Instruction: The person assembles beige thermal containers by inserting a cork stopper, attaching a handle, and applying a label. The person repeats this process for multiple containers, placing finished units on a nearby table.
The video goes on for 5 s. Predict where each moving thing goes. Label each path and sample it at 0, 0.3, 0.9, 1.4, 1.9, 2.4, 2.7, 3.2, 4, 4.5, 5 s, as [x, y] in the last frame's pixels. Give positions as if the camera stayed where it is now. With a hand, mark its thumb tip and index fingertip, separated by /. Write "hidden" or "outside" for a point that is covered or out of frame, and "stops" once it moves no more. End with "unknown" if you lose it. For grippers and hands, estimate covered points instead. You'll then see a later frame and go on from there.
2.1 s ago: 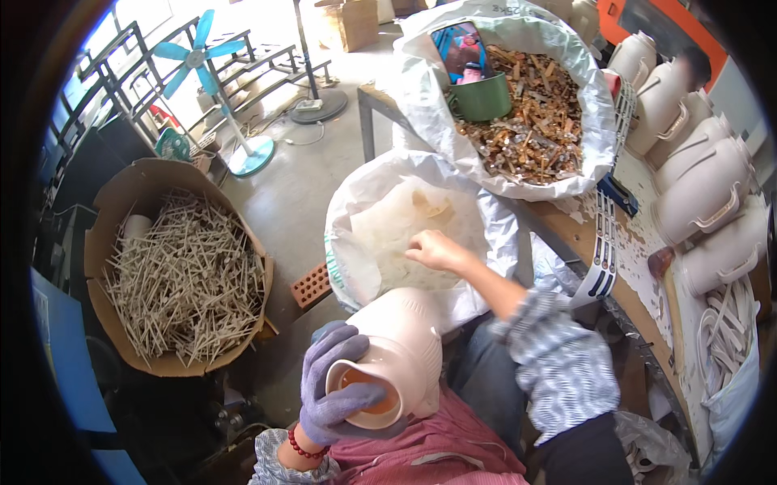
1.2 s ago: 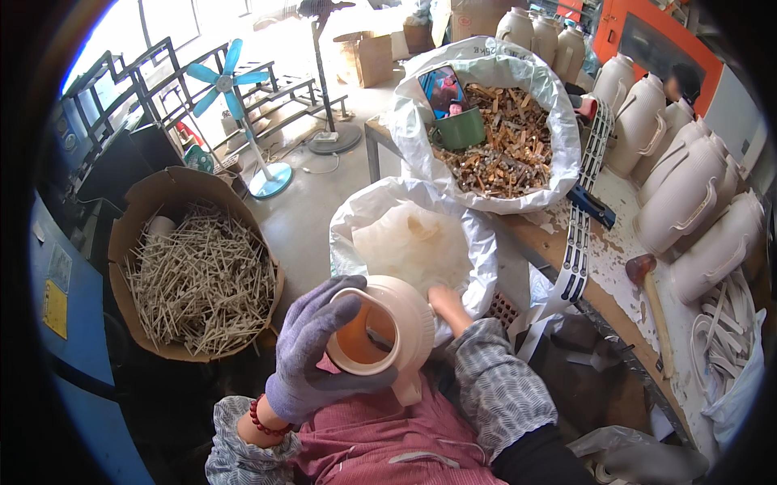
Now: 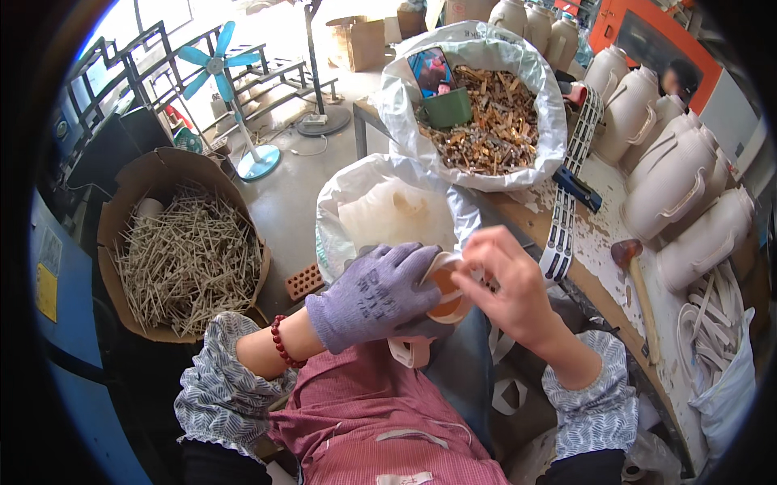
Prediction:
beige thermos shell: [419, 309] [420, 304] [396, 316] [392, 321] [411, 324] [408, 327] [397, 331] [389, 323] [381, 294] [402, 381] [407, 378]
left hand: [426, 323]/[428, 290] [430, 315]/[425, 290] [420, 328]/[426, 315] [431, 343]/[437, 324] [456, 368]/[467, 355] [441, 376]/[451, 359] [427, 371]/[448, 359] [423, 366]/[431, 352] [392, 301]/[400, 288] [348, 402]/[345, 337] [372, 345]/[378, 327]
right hand: [456, 279]/[462, 265] [462, 277]/[455, 262] [472, 320]/[464, 313] [459, 323]/[457, 321] [473, 355]/[470, 347] [482, 370]/[480, 366] [479, 371]/[458, 361] [465, 361]/[461, 353] [493, 326]/[484, 292] [424, 363]/[409, 335] [512, 158]/[518, 161]

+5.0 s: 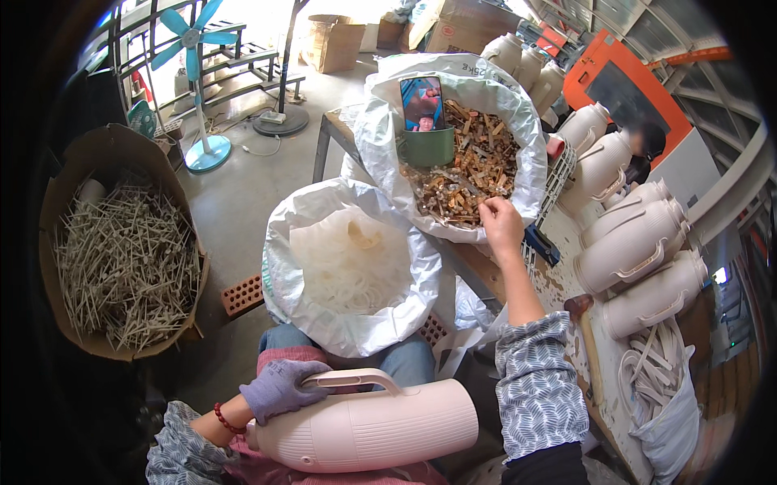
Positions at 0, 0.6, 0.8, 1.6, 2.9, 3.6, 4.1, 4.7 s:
beige thermos shell: [367, 427] [354, 456] [359, 458] [367, 449] [326, 436] [443, 432] [501, 356] [503, 361]
wooden-handled mallet: [588, 333] [588, 333] [588, 333] [588, 333] [588, 333] [588, 333] [580, 329] [565, 330]
copper trim strip: hidden [347, 394] [347, 400] [366, 399] hidden hidden hidden hidden
copper trim strip: hidden hidden hidden hidden [334, 474] [470, 401] [532, 311] hidden
left hand: [330, 395]/[332, 374] [336, 406]/[335, 392] [340, 415]/[341, 386] [350, 403]/[345, 400] [313, 484]/[315, 462] [364, 412]/[375, 376] [460, 274]/[454, 273] [462, 273]/[457, 270]
right hand: [482, 204]/[486, 207] [357, 401]/[349, 389] [366, 402]/[359, 392] [405, 316]/[404, 309] outside/[341, 472] [479, 414]/[471, 395] [569, 314]/[593, 297] [546, 322]/[552, 312]

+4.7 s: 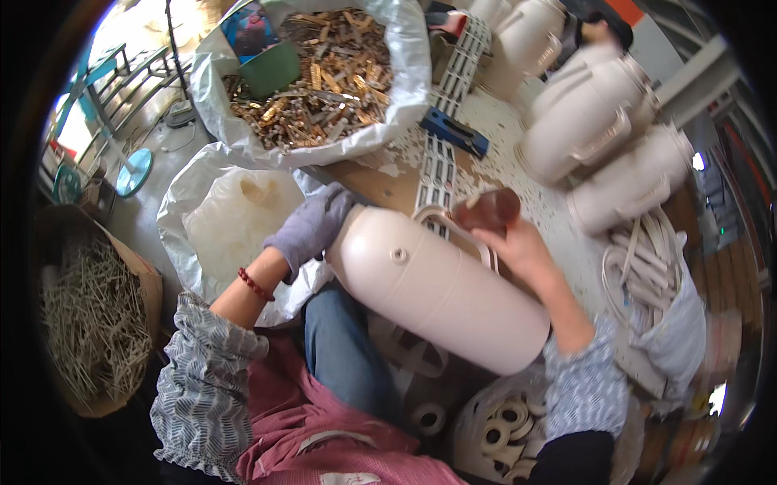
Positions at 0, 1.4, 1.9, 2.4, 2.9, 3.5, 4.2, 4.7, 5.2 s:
beige thermos shell: [435, 291] [244, 361] [235, 373] [239, 377] [265, 385] [258, 436] [245, 407] [222, 413] [215, 400]
wooden-handled mallet: [510, 236] [548, 203] stops
copper trim strip: hidden hidden hidden hidden hidden [206, 401] [184, 396] hidden hidden
black brand label: hidden [421, 243] [225, 356] [232, 347] [206, 377] hidden hidden hidden hidden
round beige base cap: hidden hidden hidden hidden hidden hidden [504, 373] [280, 364] [335, 344]
left hand: [347, 198]/[348, 196] [179, 276]/[176, 251] [202, 338]/[184, 294] [216, 359]/[184, 293] [250, 281]/[255, 243] [212, 416]/[207, 404] [182, 404]/[179, 384] [181, 416]/[173, 399] [216, 457]/[204, 448]
right hand: [474, 233]/[486, 216] [418, 241]/[423, 237] [233, 345]/[238, 342] [227, 356]/[243, 329] [262, 360]/[260, 349] [505, 388]/[512, 384] [506, 384]/[517, 370] [292, 395]/[281, 367] [315, 317]/[299, 321]

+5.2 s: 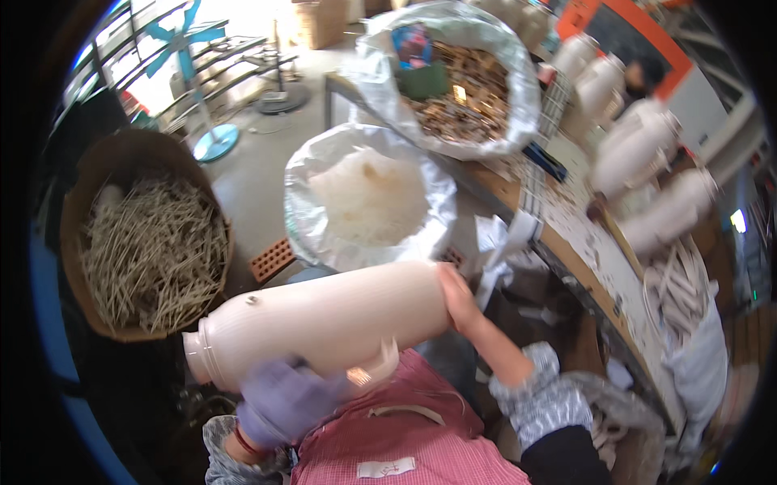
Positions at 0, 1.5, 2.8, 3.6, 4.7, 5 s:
beige thermos shell: [322, 325] [431, 356] [400, 380] [587, 201] hidden hidden
beige thermos shell: hidden hidden hidden hidden outside [281, 480]
round beige base cap: [444, 297] hidden hidden [510, 304] hidden hidden
U-shaped beige carry handle: hidden [623, 268] [398, 274] [524, 220] hidden hidden
left hand: [304, 381]/[296, 368] [442, 416]/[443, 394] [376, 356]/[373, 355] [345, 310]/[365, 291] [229, 464]/[225, 460] [270, 463]/[250, 460]
right hand: [435, 270]/[415, 275] [609, 273]/[608, 261] [436, 342]/[423, 333] [644, 210]/[640, 206] [558, 224]/[557, 217] [557, 215]/[555, 207]

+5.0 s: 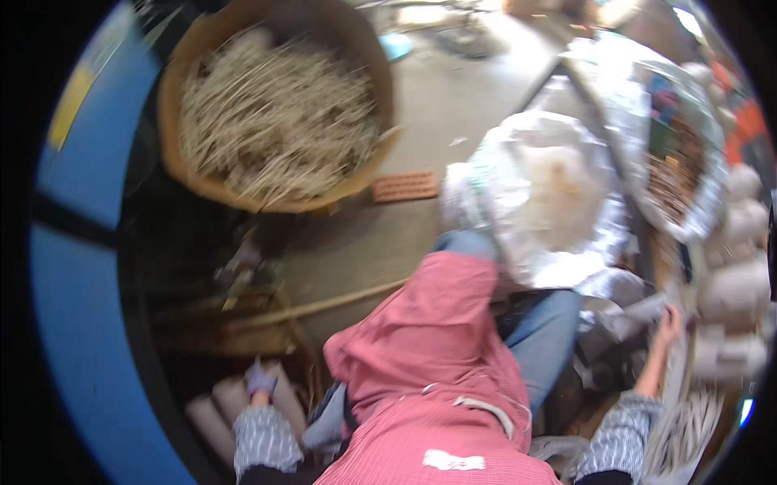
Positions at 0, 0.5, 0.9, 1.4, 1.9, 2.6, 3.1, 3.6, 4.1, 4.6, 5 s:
beige thermos shell: [279, 394] [435, 281] [598, 325] [567, 324] [563, 329] [555, 341] [586, 313] [432, 269] [743, 298] [635, 308] [624, 304]
translucent sealing ring: hidden hidden hidden hidden hidden hidden hidden [559, 225] [653, 289] [633, 314] hidden
black brand label: hidden [660, 319] [647, 320] [611, 318] [537, 311] [566, 334] hidden hidden hidden hidden hidden
left hand: [279, 372]/[259, 357] [395, 354]/[389, 346] [546, 422]/[554, 415] [562, 254]/[571, 224] [539, 282]/[558, 237] [560, 316]/[589, 251] [456, 271]/[410, 199] [270, 184]/[263, 181] [622, 277]/[671, 257] [617, 338]/[663, 290] [606, 340]/[654, 304]
right hand: [665, 313]/[668, 306] [660, 313]/[664, 311] [654, 314]/[659, 312] [592, 346]/[602, 343] [555, 310]/[558, 310] [553, 292]/[553, 288] [500, 329]/[518, 299] [553, 240]/[552, 237] [659, 288]/[646, 287] [631, 330]/[634, 320] [609, 328]/[612, 326]

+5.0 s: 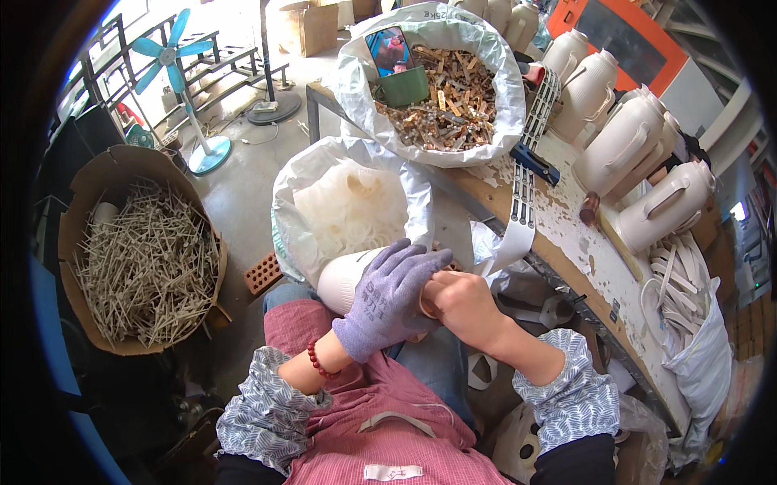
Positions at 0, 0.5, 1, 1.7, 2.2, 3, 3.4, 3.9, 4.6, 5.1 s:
beige thermos shell: [370, 287] [312, 295] [376, 367] [379, 392] [376, 395] [378, 360] [359, 364] [338, 371] [363, 363] [492, 315]
copper trim strip: hidden hidden [461, 104] [369, 323] [355, 334] hidden hidden hidden hidden hidden
copper trim strip: hidden hidden hidden hidden hidden [445, 99] [391, 169] [353, 376] [466, 310] [524, 268]
left hand: [431, 313]/[447, 253] [196, 311]/[175, 264] [360, 392]/[369, 335] [356, 341]/[355, 320] [351, 350]/[357, 331] [360, 384]/[364, 353] [333, 356]/[333, 324] [335, 413]/[334, 379] [340, 406]/[337, 375] [414, 253]/[415, 245]
right hand: [425, 302]/[427, 298] [469, 117]/[464, 115] [465, 109]/[463, 102] [371, 331]/[367, 317] [375, 341]/[365, 328] [443, 101]/[449, 103] [397, 189]/[391, 177] [357, 382]/[352, 372] [358, 413]/[351, 379] [586, 222]/[587, 212]

